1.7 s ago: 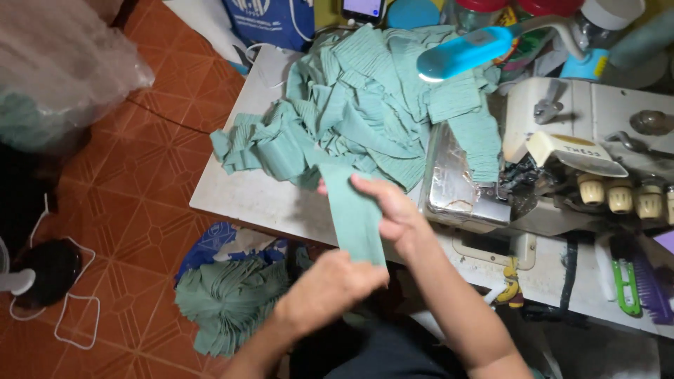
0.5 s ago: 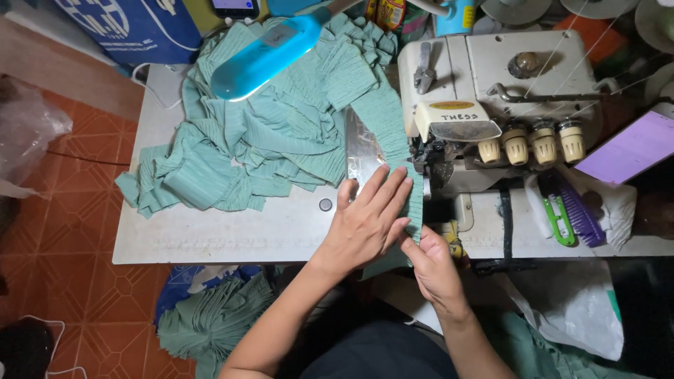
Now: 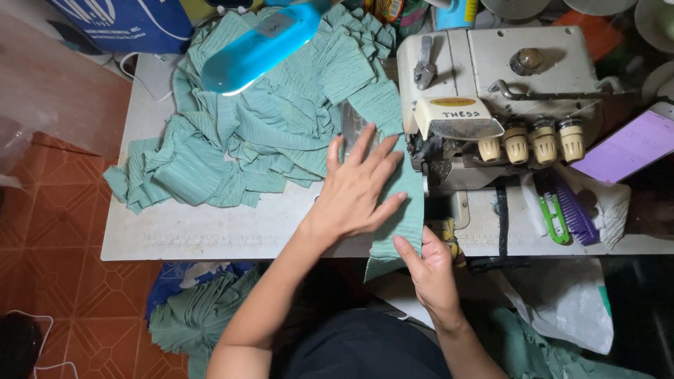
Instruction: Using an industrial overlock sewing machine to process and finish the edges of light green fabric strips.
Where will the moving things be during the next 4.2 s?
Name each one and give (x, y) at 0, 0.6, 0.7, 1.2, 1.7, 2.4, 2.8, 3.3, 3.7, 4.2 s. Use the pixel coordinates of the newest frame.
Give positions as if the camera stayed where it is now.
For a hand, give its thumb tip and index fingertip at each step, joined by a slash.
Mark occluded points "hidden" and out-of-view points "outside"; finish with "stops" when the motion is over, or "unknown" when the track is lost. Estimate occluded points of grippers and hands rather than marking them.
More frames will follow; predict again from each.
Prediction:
light green ribbed fabric strip: (404, 211) (398, 190) (399, 184) (394, 157) (399, 179) (386, 126) (377, 107) (380, 120) stops
stack of light green fabric strips: (174, 172) (174, 172) (174, 172) (174, 172) (174, 172) (174, 172) (174, 172) (174, 172) (175, 167) (190, 164)
left hand: (406, 194)/(399, 155) (400, 134)/(383, 92) (395, 121)/(377, 82) (400, 214)/(403, 201) (403, 224)/(398, 166) (398, 154)/(383, 103) (360, 92)/(350, 75) (235, 169)/(222, 158) (175, 165)/(162, 171) (167, 186)/(146, 164)
right hand: (395, 232)/(392, 218) (394, 253)/(424, 218) (393, 256)/(423, 224) (396, 255)/(408, 232) (401, 239)/(416, 214) (410, 200)/(412, 177) (413, 218)/(420, 193) (401, 233)/(405, 208) (359, 243)/(355, 220) (363, 246)/(356, 228)

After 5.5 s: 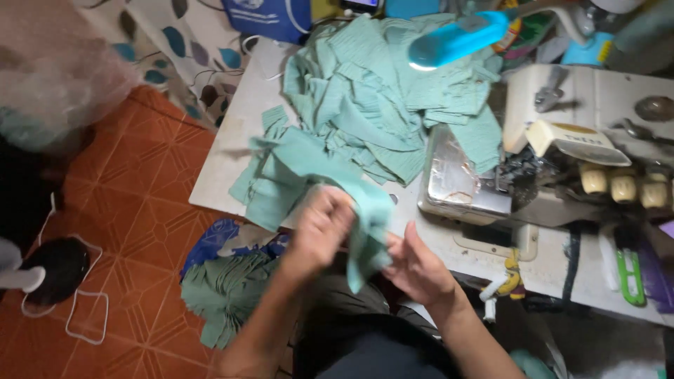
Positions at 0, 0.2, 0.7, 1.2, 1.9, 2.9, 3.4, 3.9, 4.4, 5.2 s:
light green ribbed fabric strip: (363, 205) (440, 273) (441, 265) (465, 246) (448, 295) (472, 248) (474, 240) (475, 218) (477, 192) (480, 196)
left hand: (352, 204)/(353, 208) (423, 319)/(421, 323) (384, 310)/(403, 308) (326, 250)/(325, 247) (434, 282)/(454, 289) (464, 222)/(494, 206) (477, 208)/(486, 192) (485, 171)/(486, 135) (462, 111)/(457, 80) (481, 234)/(485, 181)
right hand: (411, 225)/(361, 232) (443, 204)/(396, 199) (501, 199)/(481, 174) (605, 230)/(594, 210) (482, 354)/(452, 243) (448, 294)/(438, 280) (450, 288)/(449, 274) (452, 282)/(457, 260) (456, 278)/(494, 251) (479, 246)/(500, 221)

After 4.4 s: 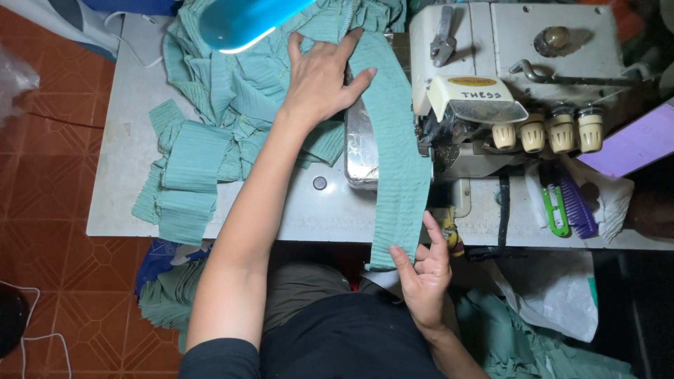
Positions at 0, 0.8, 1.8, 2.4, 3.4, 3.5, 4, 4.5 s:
light green ribbed fabric strip: (400, 158) (402, 163) (387, 81) (392, 88) stops
stack of light green fabric strips: (186, 173) (186, 173) (186, 173) (186, 173) (182, 172) (178, 180) (203, 158) (222, 195)
left hand: (370, 70)/(359, 33) (406, 206)/(402, 147) (374, 82)/(367, 32) (243, 164)/(244, 150) (157, 162)/(154, 162) (208, 160)/(212, 153) (188, 197)/(150, 187) (227, 266)/(243, 255)
right hand: (394, 251)/(427, 216) (409, 217)/(425, 186) (409, 196)/(417, 168) (378, 247)/(375, 220) (272, 230)/(273, 170) (225, 200)/(221, 129) (217, 155)/(210, 142) (281, 251)/(227, 223)

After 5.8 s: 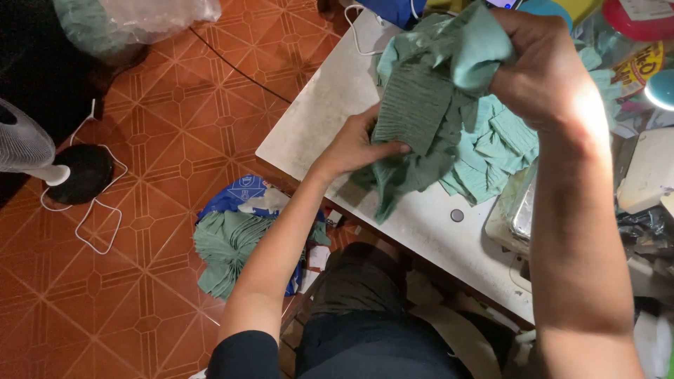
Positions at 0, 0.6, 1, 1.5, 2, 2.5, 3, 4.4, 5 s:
stack of light green fabric strips: (432, 100) (373, 62) (349, 127) stops
light green ribbed fabric strip: hidden (430, 191) (430, 191) (435, 195) (459, 230) (474, 247) (537, 302) (562, 283) (559, 269)
left hand: (406, 148)/(408, 105) (359, 64)/(362, 42) (315, 116)/(350, 94) (418, 237)/(425, 205) (428, 244)/(422, 213) (451, 257)/(447, 256) (506, 259)/(502, 249) (539, 262)/(585, 242) (574, 241)/(587, 202)
right hand: (471, 71)/(452, 44) (434, 56)/(402, 8) (377, 186)/(349, 171) (431, 243)/(433, 229) (453, 271)/(452, 258) (435, 272)/(468, 236) (481, 331)/(499, 339) (500, 310)/(502, 291) (501, 308)/(510, 289)

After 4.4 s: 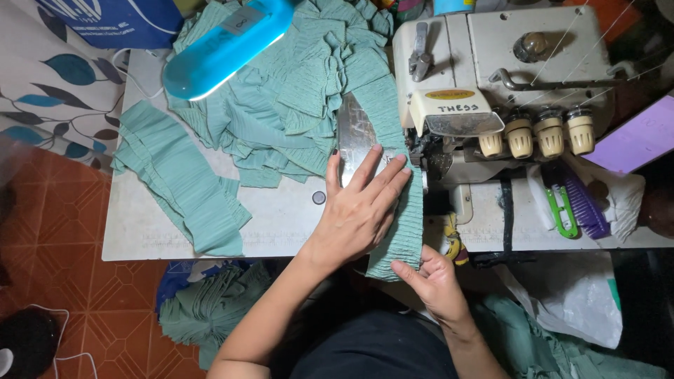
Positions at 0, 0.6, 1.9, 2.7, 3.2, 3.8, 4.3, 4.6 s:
light green ribbed fabric strip: (403, 223) (397, 210) (400, 175) (400, 145) (379, 100) stops
left hand: (388, 208)/(406, 171) (397, 176)/(394, 129) (406, 236)/(406, 211) (407, 172)/(397, 125) (348, 65)/(350, 45) (259, 228)/(233, 213) (258, 262)/(227, 248) (221, 255)/(225, 267)
right hand: (393, 264)/(390, 243) (392, 262)/(394, 239) (409, 246)/(425, 220) (426, 191)/(421, 180) (428, 217)/(426, 204) (374, 248)/(368, 236) (342, 261)/(335, 250) (342, 262)/(334, 249)

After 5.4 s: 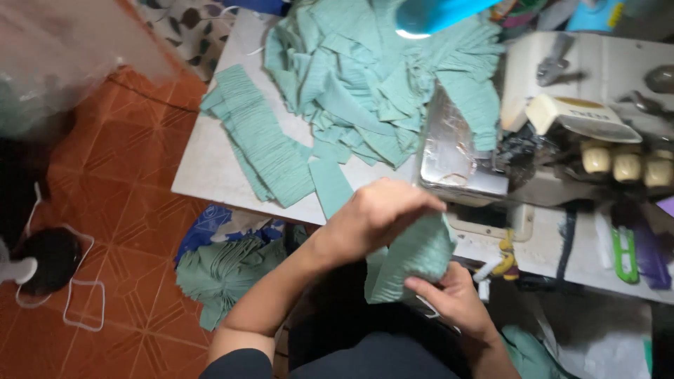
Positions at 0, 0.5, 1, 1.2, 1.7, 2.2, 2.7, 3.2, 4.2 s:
light green ribbed fabric strip: (413, 258) (456, 228) (466, 223) (462, 215) (467, 210) (471, 187) (479, 164) (479, 168) (472, 100)
left hand: (428, 215)/(442, 211) (490, 167)/(476, 160) (492, 152)/(474, 149) (438, 147)/(470, 140) (468, 145)/(484, 127) (464, 100)/(466, 96) (483, 209)/(492, 189) (482, 218)/(490, 170) (460, 69)/(451, 58)
right hand: (409, 281)/(411, 277) (436, 264)/(435, 246) (445, 266)/(447, 246) (445, 265)/(450, 242) (450, 266)/(494, 236) (452, 267)/(479, 240) (458, 255)/(482, 232) (472, 231)/(495, 206) (483, 219)/(489, 201)

